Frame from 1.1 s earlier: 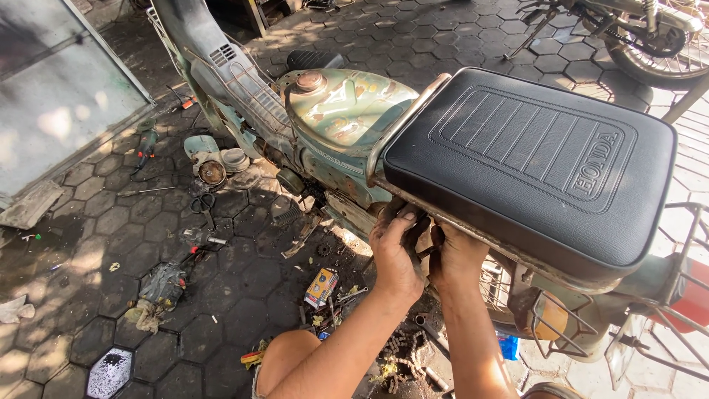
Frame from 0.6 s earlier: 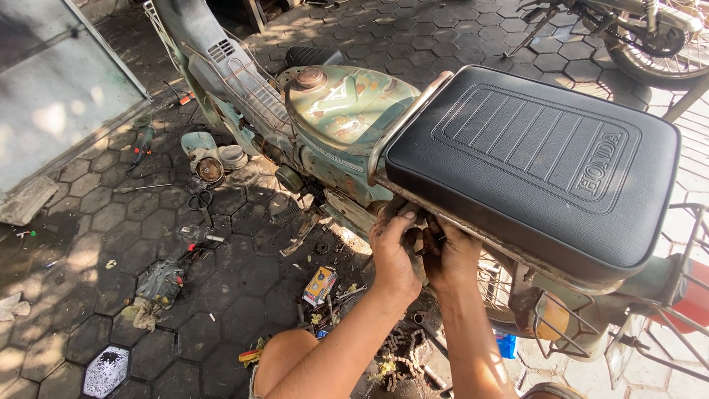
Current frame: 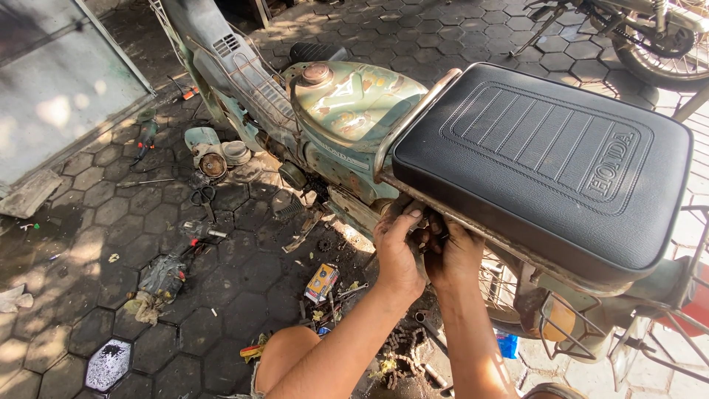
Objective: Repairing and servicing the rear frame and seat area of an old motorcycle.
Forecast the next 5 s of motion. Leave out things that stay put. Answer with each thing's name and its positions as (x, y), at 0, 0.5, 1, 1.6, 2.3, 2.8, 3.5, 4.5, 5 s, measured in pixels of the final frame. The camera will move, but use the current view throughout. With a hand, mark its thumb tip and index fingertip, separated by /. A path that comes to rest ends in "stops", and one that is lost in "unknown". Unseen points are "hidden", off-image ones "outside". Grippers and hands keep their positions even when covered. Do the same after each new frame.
small dark metal wrench: (436, 238) (444, 237) (440, 236) (440, 240) (436, 242) (434, 246) (431, 252) stops

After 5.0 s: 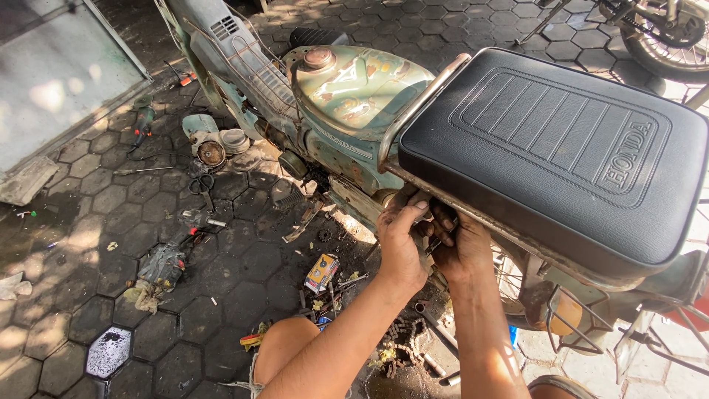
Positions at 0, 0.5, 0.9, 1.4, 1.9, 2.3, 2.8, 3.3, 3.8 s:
small dark metal wrench: (434, 245) (434, 247) (433, 248) (434, 247) hidden hidden hidden hidden (388, 268)
left hand: (418, 202)/(425, 181) (421, 203)/(427, 185) (421, 204)/(425, 191) (421, 205)/(425, 186) (418, 258)/(416, 245) (378, 299)/(373, 280) (371, 298)/(366, 282) (362, 295)/(358, 279) (360, 270)/(355, 260)
right hand: (460, 193)/(448, 195) (463, 189)/(448, 208) (465, 188)/(454, 214) (467, 196)/(456, 197) (374, 277)/(389, 258) (369, 339)/(372, 327) (354, 330)/(358, 321) (343, 306)/(347, 301) (372, 265)/(377, 268)

